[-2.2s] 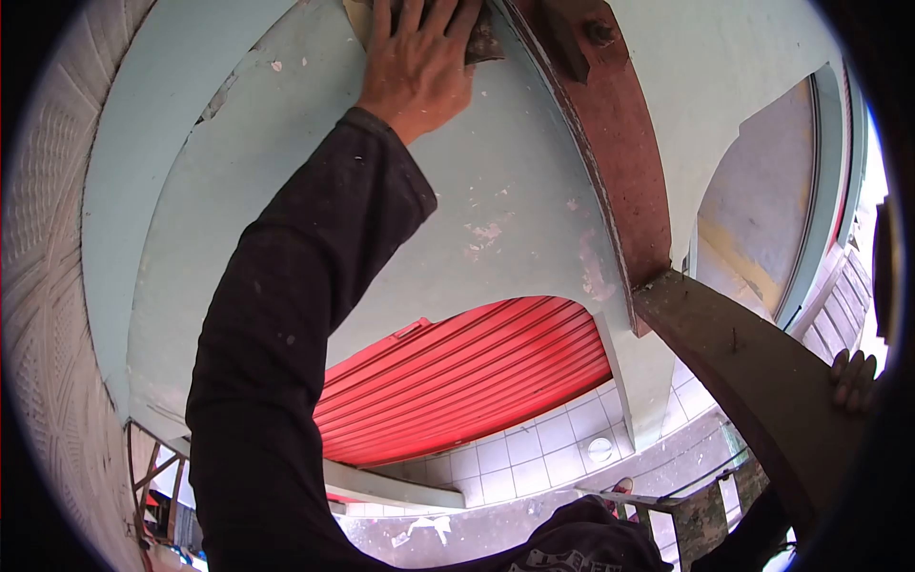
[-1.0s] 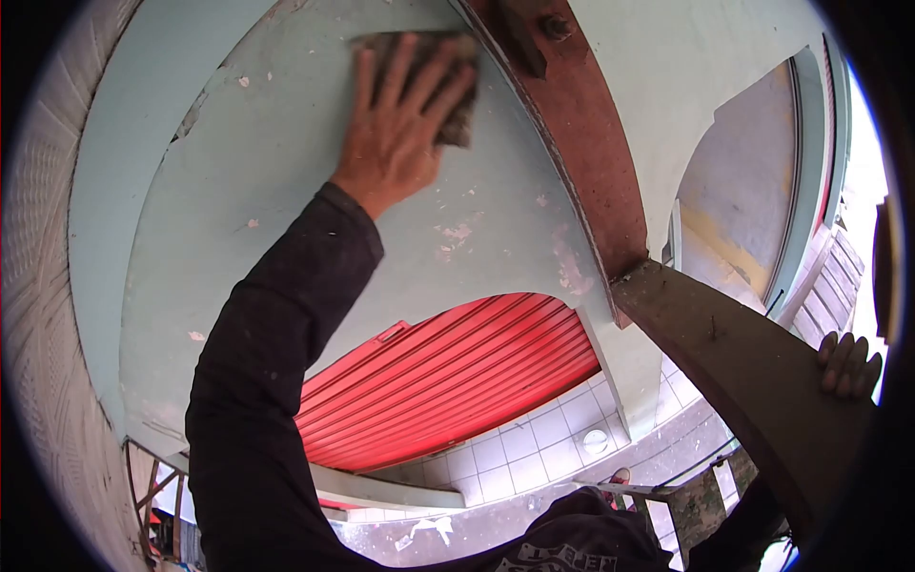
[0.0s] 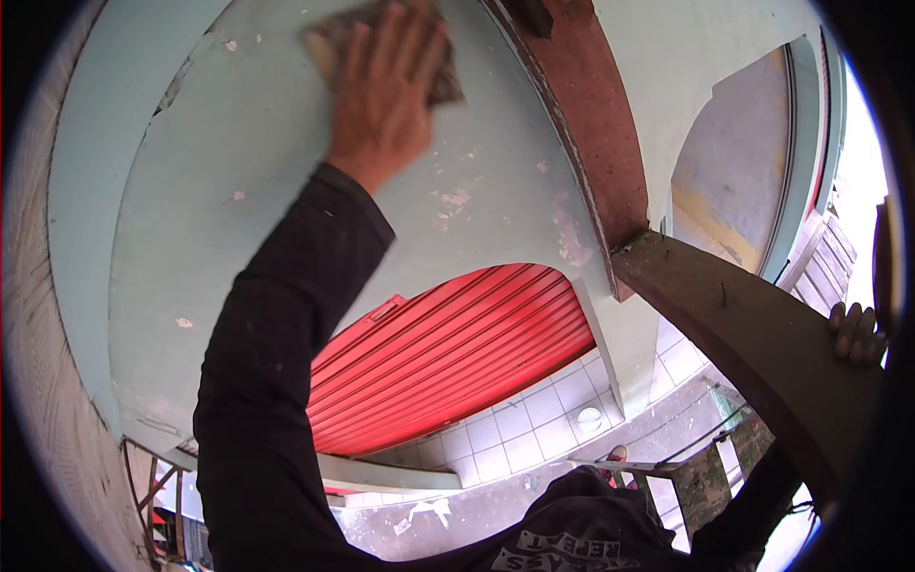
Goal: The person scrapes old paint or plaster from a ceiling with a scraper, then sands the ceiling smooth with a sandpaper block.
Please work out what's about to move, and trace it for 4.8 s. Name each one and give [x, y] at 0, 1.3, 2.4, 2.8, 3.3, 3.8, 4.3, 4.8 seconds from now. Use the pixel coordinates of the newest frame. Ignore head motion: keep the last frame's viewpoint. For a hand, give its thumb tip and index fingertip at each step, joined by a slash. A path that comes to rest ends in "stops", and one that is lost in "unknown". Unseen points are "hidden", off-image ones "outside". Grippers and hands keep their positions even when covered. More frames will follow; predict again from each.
worn dark folded sandpaper: [383, 57] [317, 71] [342, 74] [483, 194] [395, 141] [323, 207] [273, 261] [359, 278]
left hand: [424, 92]/[447, 31] [361, 84]/[356, 16] [397, 102]/[389, 34] [487, 223]/[522, 175] [409, 160]/[393, 100] [243, 194]/[195, 169] [312, 265]/[283, 225] [396, 291]/[362, 249]

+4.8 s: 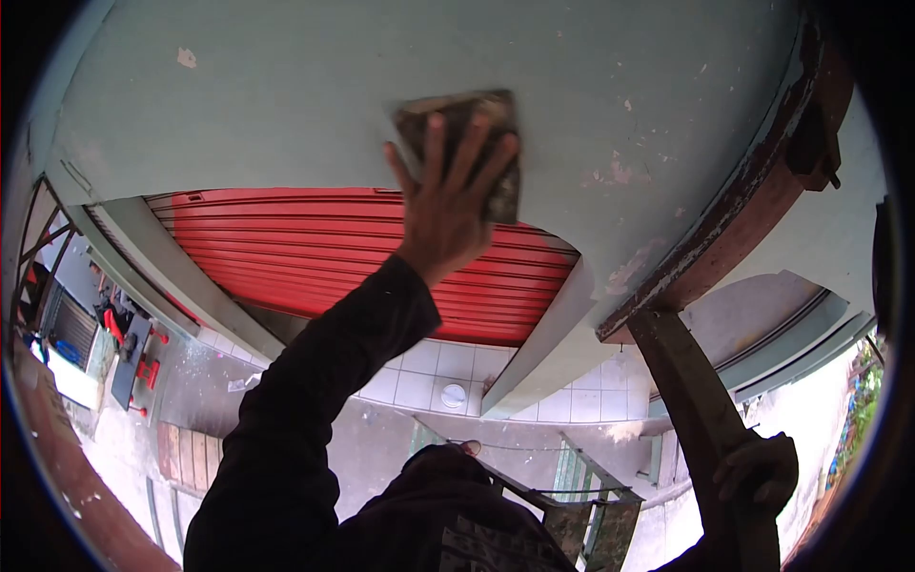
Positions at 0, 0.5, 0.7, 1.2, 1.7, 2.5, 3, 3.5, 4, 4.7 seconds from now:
worn dark folded sandpaper: [460, 154] [503, 189] [345, 117] [522, 193] [606, 167] outside outside [493, 0] outside [627, 194]
left hand: [481, 196]/[499, 132] [522, 228]/[536, 168] [407, 138]/[354, 90] [537, 224]/[557, 175] [598, 188]/[638, 146] [496, 30]/outside [521, 26]/outside [544, 51]/outside [611, 27]/outside [611, 226]/[670, 200]
right hand: [772, 480]/[740, 476] [743, 511]/[730, 457] [745, 510]/[729, 458] [756, 504]/[739, 452] [755, 507]/[740, 454] [753, 510]/[738, 457] [754, 511]/[739, 459] [754, 510]/[738, 461] [745, 512]/[730, 461] [729, 520]/[722, 473]

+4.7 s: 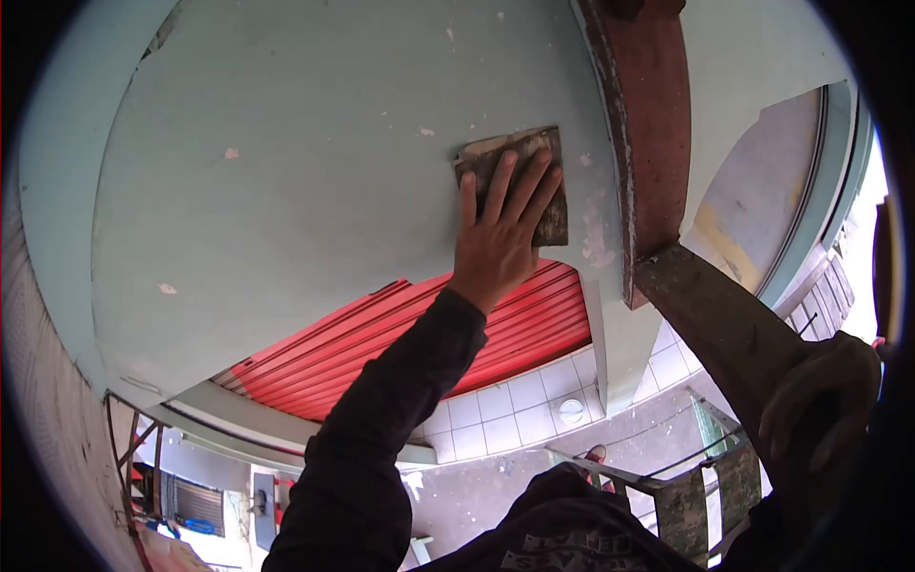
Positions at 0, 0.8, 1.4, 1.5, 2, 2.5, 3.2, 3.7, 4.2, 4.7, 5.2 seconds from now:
worn dark folded sandpaper: [513, 187] outside outside outside outside [565, 187] [580, 251] [545, 170] [490, 142] [540, 209] [587, 272]
left hand: [525, 223]/[555, 161] [497, 25]/outside outside outside outside [568, 205]/[592, 155] [578, 272]/[607, 237] [559, 214]/[585, 160] [533, 199]/[556, 133] [556, 254]/[579, 204] [577, 295]/[608, 271]
right hand: [798, 473]/[763, 426] [795, 472]/[767, 420] [789, 480]/[766, 426] [789, 479]/[766, 423] [786, 478]/[767, 420] [787, 479]/[770, 420] [789, 483]/[769, 419] [790, 490]/[767, 430] stops

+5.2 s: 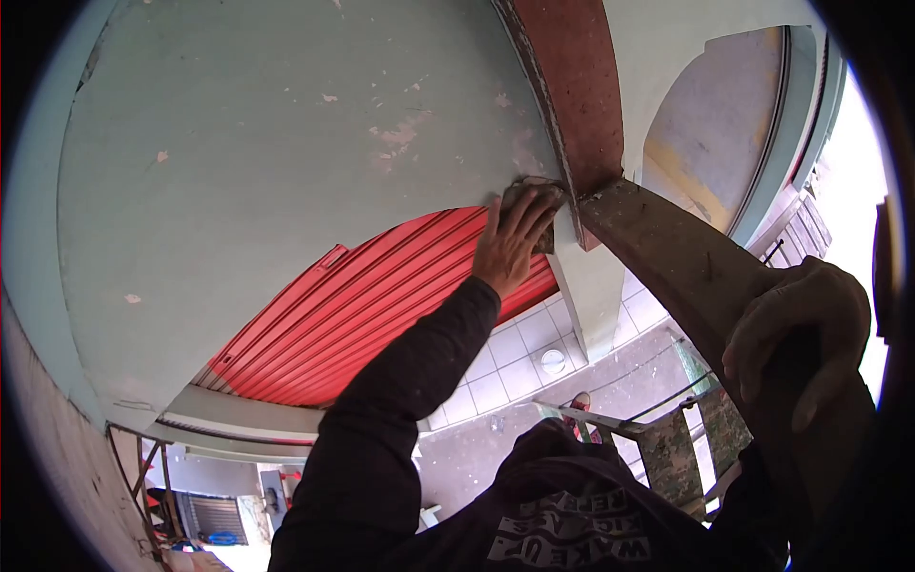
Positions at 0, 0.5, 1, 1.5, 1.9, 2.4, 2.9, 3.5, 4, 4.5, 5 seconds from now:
worn dark folded sandpaper: [530, 216] [503, 183] [501, 322] [251, 226] [163, 209] [208, 215] [224, 167] [233, 240] [437, 190] [178, 277] [449, 186]
left hand: [523, 241]/[552, 213] [498, 227]/[527, 186] [489, 337]/[487, 306] [307, 217]/[254, 197] [225, 196]/[188, 168] [269, 214]/[236, 185] [272, 201]/[266, 150] [289, 252]/[262, 220] [458, 226]/[464, 178] [210, 257]/[174, 250] [456, 231]/[475, 189]
right hand: [778, 444]/[737, 360] [780, 450]/[736, 359] [784, 428]/[741, 361] [782, 420]/[752, 376] [783, 429]/[742, 375] [799, 402]/[767, 374] [800, 401]/[767, 376] [797, 404]/[766, 382] [787, 426]/[751, 362] [789, 419]/[747, 368] [784, 425]/[743, 356]

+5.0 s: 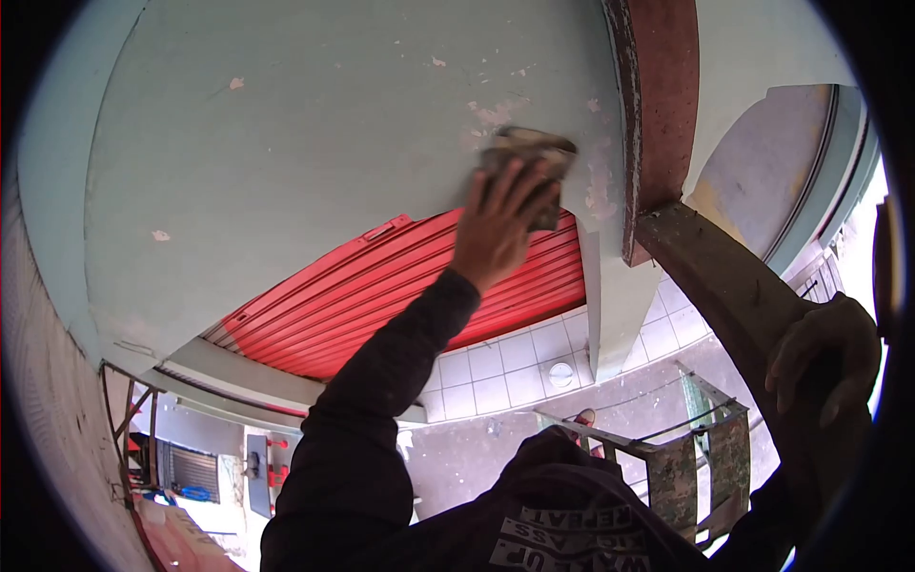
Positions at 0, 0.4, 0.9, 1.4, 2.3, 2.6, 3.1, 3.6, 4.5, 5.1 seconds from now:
worn dark folded sandpaper: [525, 177] [159, 144] [534, 198] [274, 199] [274, 216] [563, 190] [581, 347] [563, 372] [394, 234] [387, 250]
left hand: [522, 223]/[551, 185] [212, 127]/[178, 106] [528, 238]/[554, 201] [341, 215]/[292, 183] [336, 233]/[314, 194] [560, 228]/[584, 196] [552, 329]/[571, 327] [542, 375]/[551, 364] [366, 226]/[377, 199] [361, 234]/[380, 209]
right hand: [804, 442]/[780, 374] [810, 442]/[777, 386] [807, 445]/[780, 378] [809, 441]/[780, 389] [798, 451]/[786, 386] [802, 450]/[784, 386] [824, 432]/[788, 361] [830, 423]/[790, 360] [851, 413]/[792, 370] [852, 395]/[808, 357]

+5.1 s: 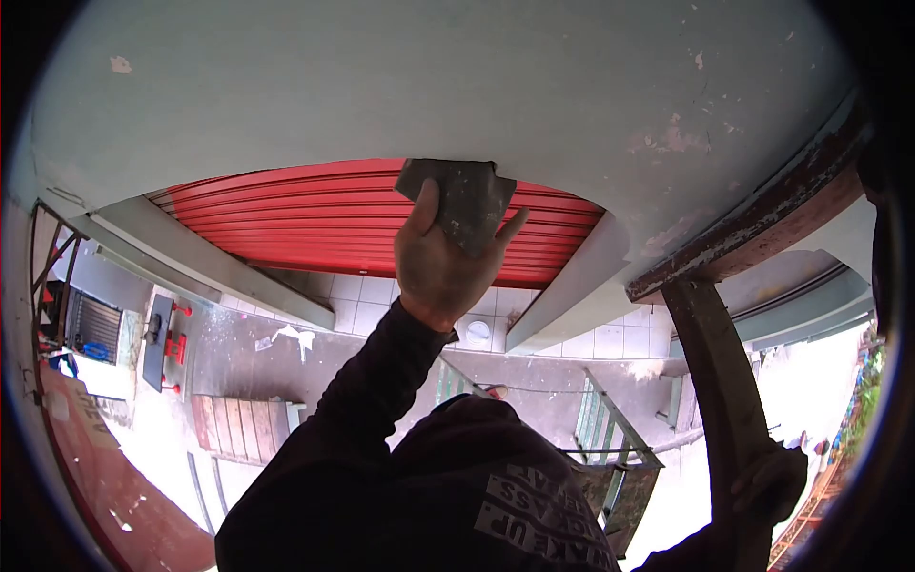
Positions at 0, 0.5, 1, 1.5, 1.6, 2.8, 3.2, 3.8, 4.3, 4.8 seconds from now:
worn dark folded sandpaper: [457, 200] [459, 195] [463, 195] [469, 188] [466, 176] [514, 192] [518, 194] [516, 192] [548, 204] [579, 229]
left hand: [430, 163]/[471, 142] [417, 161]/[463, 135] [446, 136]/[477, 122] [434, 135]/[478, 116] [431, 126]/[469, 111] [490, 139]/[532, 121] [480, 132]/[526, 119] [476, 139]/[518, 120] [555, 151]/[583, 153] [551, 172]/[593, 161]
right hand: [768, 517]/[755, 477] [767, 513]/[760, 467] [775, 510]/[755, 487] [778, 514]/[760, 501] [778, 511]/[762, 499] [795, 477]/[782, 484] [802, 493]/[792, 465] [800, 481]/[787, 470] [799, 495]/[792, 468] [791, 493]/[790, 468]

